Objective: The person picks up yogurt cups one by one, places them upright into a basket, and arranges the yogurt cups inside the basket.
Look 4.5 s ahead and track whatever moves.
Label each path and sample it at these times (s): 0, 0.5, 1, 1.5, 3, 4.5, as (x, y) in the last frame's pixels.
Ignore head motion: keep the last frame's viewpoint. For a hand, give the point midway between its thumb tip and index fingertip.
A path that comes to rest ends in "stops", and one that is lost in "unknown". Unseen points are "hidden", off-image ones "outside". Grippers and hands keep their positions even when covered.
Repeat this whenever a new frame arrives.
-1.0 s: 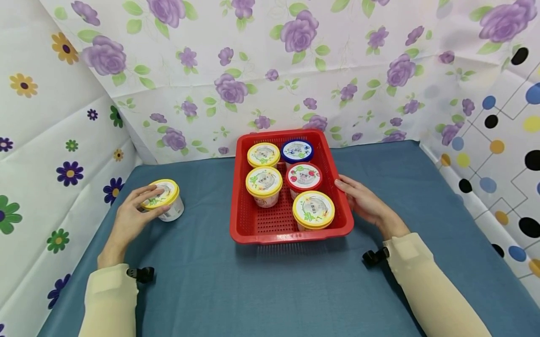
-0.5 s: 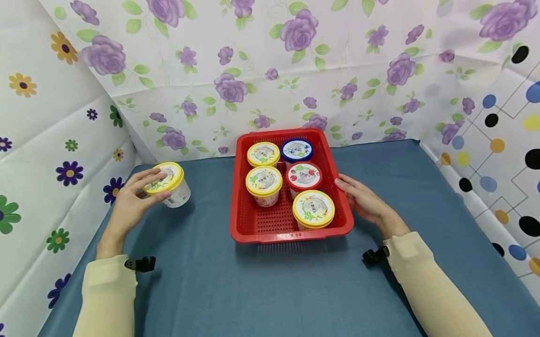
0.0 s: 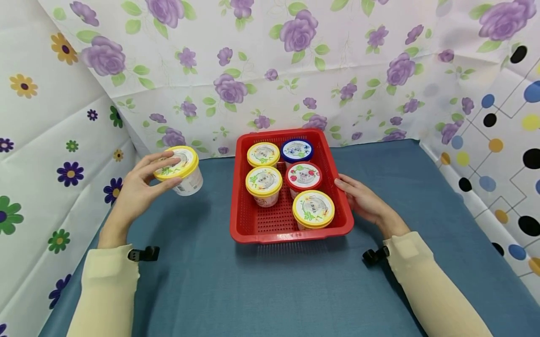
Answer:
white yogurt cup with yellow lid: (181, 170) (202, 161) (232, 169) (243, 171) (268, 190) (276, 211)
left hand: (178, 169) (199, 163) (227, 171) (238, 172) (264, 193) (278, 209)

